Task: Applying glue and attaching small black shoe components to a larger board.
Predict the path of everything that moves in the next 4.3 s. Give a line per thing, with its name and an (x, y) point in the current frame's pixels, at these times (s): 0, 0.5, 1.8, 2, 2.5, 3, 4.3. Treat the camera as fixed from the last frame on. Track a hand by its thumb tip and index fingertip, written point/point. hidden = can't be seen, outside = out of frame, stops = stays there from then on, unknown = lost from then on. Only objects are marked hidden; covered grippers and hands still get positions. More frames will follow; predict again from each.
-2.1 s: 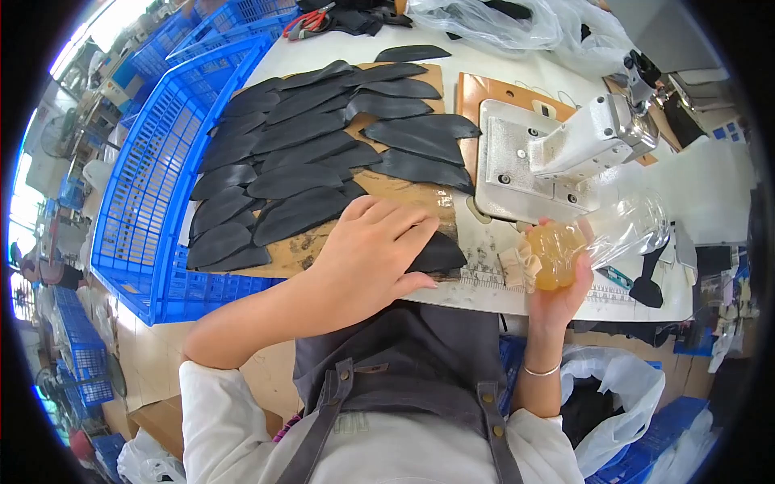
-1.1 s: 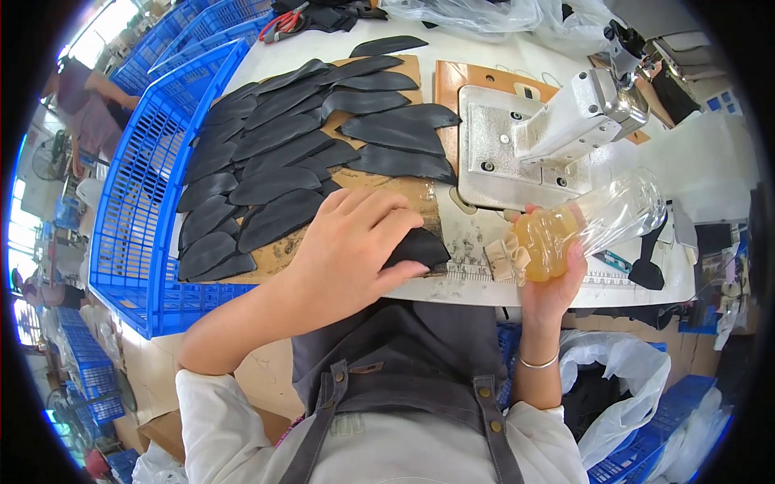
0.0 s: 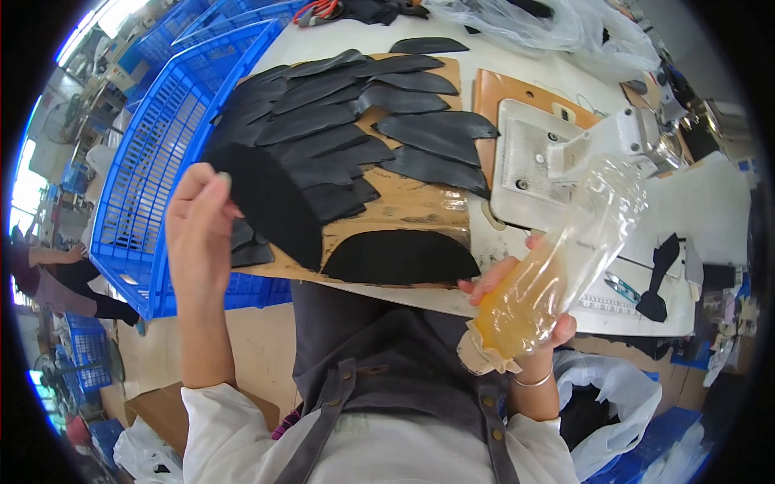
clear plastic glue bottle: (559, 269) (560, 272) (559, 267) (560, 267) (570, 272) (460, 176) (557, 243)
black curved shoe piece: (269, 201) (198, 147) (439, 86) (441, 89) (419, 81) stops
left hand: (220, 177)/(222, 177) (158, 129)/(165, 131) (436, 89)/(425, 78) (435, 90)/(421, 78) (369, 210)/(369, 193) (327, 279)/(327, 267) (328, 273)/(328, 271)
right hand: (566, 327)/(523, 235) (574, 319)/(541, 238) (578, 306)/(529, 234) (569, 314)/(532, 234) (583, 313)/(548, 226) (350, 270)/(406, 153) (414, 301)/(448, 246)

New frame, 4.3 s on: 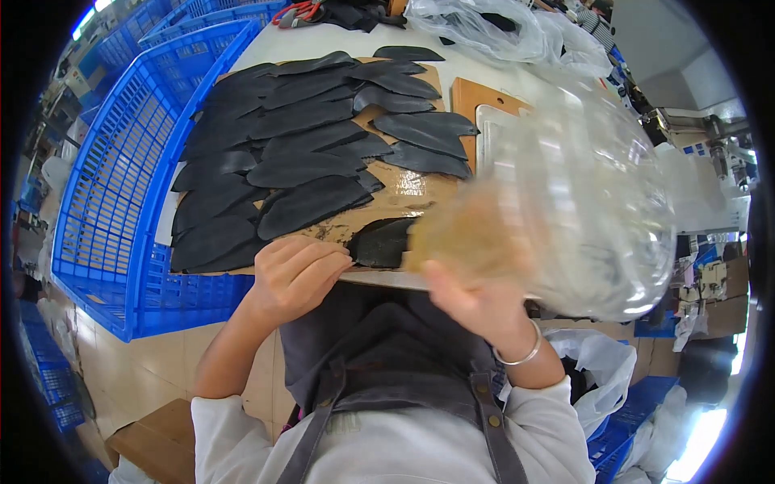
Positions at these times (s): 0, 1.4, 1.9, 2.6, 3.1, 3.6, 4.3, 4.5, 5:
clear plastic glue bottle: (545, 218) (580, 239) (584, 239) (586, 239) (585, 217) (478, 165) (537, 208) (518, 210) (600, 236)
black curved shoe piece: (387, 243) (437, 237) (289, 76) (415, 102) (406, 110) stops
left hand: (336, 265)/(342, 260) (437, 241)/(434, 227) (285, 52)/(275, 63) (427, 106)/(408, 95) (340, 270)/(350, 251) (339, 274)/(335, 262) (338, 266)/(339, 255) (337, 266)/(339, 258) (373, 278)/(375, 222)
right hand: (426, 281)/(449, 230) (579, 250)/(571, 213) (585, 254)/(574, 214) (584, 252)/(572, 215) (576, 240)/(579, 187) (369, 281)/(372, 204) (398, 264)/(471, 178) (396, 289)/(429, 213) (588, 238)/(591, 214)

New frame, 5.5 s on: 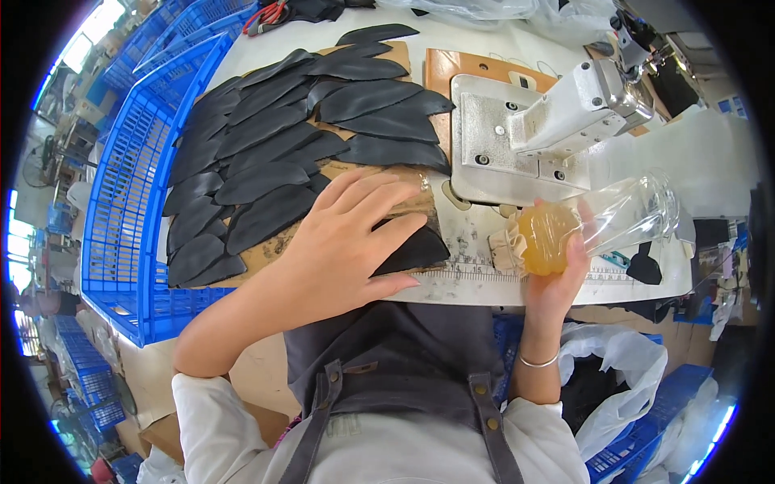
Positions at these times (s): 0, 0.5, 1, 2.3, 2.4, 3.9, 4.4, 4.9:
clear plastic glue bottle: (585, 226) (584, 224) (583, 227) (600, 231) (600, 229) (393, 210) (630, 232) (584, 223)
black curved shoe piece: (409, 247) (389, 247) (380, 245) (384, 162) stops
black curved shoe piece: hidden hidden hidden (366, 245) (366, 245) (366, 245) (366, 245) (407, 243)
left hand: (406, 282)/(421, 219) (383, 267)/(384, 241) (384, 258)/(385, 250) (312, 261)/(310, 239) (308, 271)/(309, 249) (298, 281)/(297, 268) (311, 287)/(298, 251) (390, 280)/(404, 212)
right hand: (581, 233)/(577, 200) (575, 237)/(576, 199) (574, 234)/(575, 200) (595, 245)/(585, 194) (599, 246)/(589, 189) (310, 295)/(306, 193) (598, 235)/(626, 200) (581, 230)/(576, 196)

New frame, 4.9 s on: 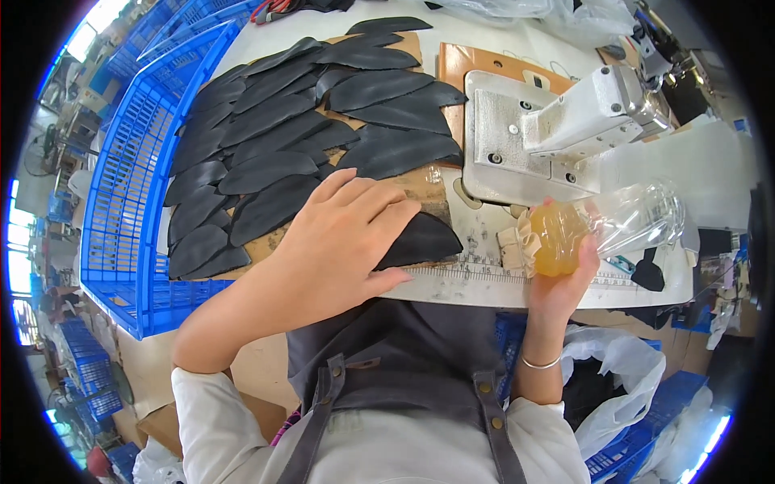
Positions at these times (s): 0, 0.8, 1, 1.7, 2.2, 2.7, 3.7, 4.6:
clear plastic glue bottle: (593, 227) (593, 228) (591, 226) (596, 227) (595, 228) (561, 200) (595, 169) (625, 240)
black curved shoe piece: (418, 241) (387, 204) (285, 186) (225, 82) (215, 84) stops
left hand: (399, 278)/(415, 209) (363, 214)/(353, 210) (248, 175)/(244, 180) (217, 78)/(211, 81) (208, 76)/(192, 84) (303, 269)/(305, 252) (307, 268)/(305, 256) (306, 257)/(297, 234)
right hand: (591, 235)/(587, 200) (590, 238)/(581, 199) (588, 236)/(578, 197) (592, 238)/(584, 204) (593, 239)/(583, 202) (530, 244)/(563, 142) (500, 222)/(586, 166) (589, 241)/(619, 211)

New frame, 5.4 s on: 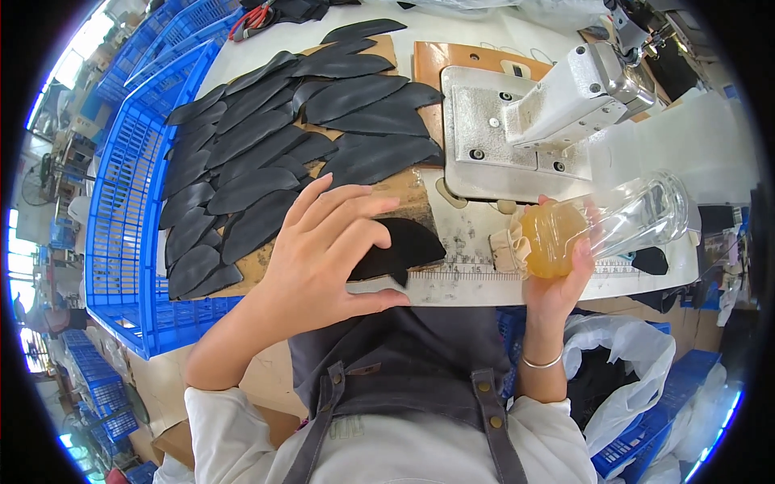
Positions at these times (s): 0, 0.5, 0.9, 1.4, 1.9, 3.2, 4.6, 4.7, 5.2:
clear plastic glue bottle: (591, 226) (594, 226) (602, 228) (600, 221) (598, 221) (343, 150) (628, 225) (610, 220) (580, 219)
black curved shoe piece: (387, 250) (378, 243) (257, 203) (191, 127) (197, 124) stops
black curved shoe piece: hidden hidden (369, 249) (369, 249) (369, 249) (369, 249) (369, 249) (369, 249) (395, 255)
left hand: (392, 288)/(384, 244) (385, 258)/(364, 226) (222, 212)/(218, 208) (181, 112)/(174, 117) (199, 117)/(188, 119) (294, 284)/(291, 274) (280, 286)/(262, 274) (282, 281)/(256, 257) (382, 293)/(392, 235)
right hand: (585, 240)/(584, 197) (588, 239)/(583, 196) (594, 241)/(583, 200) (593, 234)/(585, 195) (595, 237)/(580, 197) (301, 267)/(287, 174) (578, 234)/(622, 187) (580, 237)/(607, 187) (577, 233)/(567, 189)

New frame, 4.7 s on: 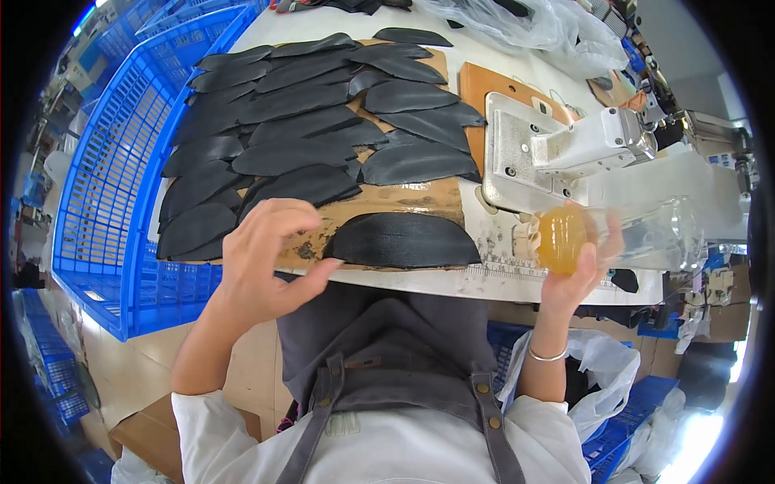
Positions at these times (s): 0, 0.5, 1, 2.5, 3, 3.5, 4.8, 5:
clear plastic glue bottle: (612, 236) (582, 236) (577, 236) (584, 234) (609, 242) (456, 123) (508, 183) (601, 204)
black curved shoe piece: (403, 241) (434, 248) (431, 246) (226, 98) (217, 102) stops
left hand: (333, 258)/(319, 226) (429, 280)/(450, 226) (428, 277)/(446, 228) (228, 102)/(216, 103) (299, 226)/(305, 207) (322, 264)/(322, 248) (325, 256)/(331, 245) (330, 256)/(329, 242)
right hand: (592, 246)/(609, 212) (582, 245)/(572, 212) (580, 245)/(570, 212) (583, 246)/(569, 214) (606, 259)/(596, 207) (341, 249)/(382, 141) (389, 271)/(402, 215) (524, 241)/(586, 203)

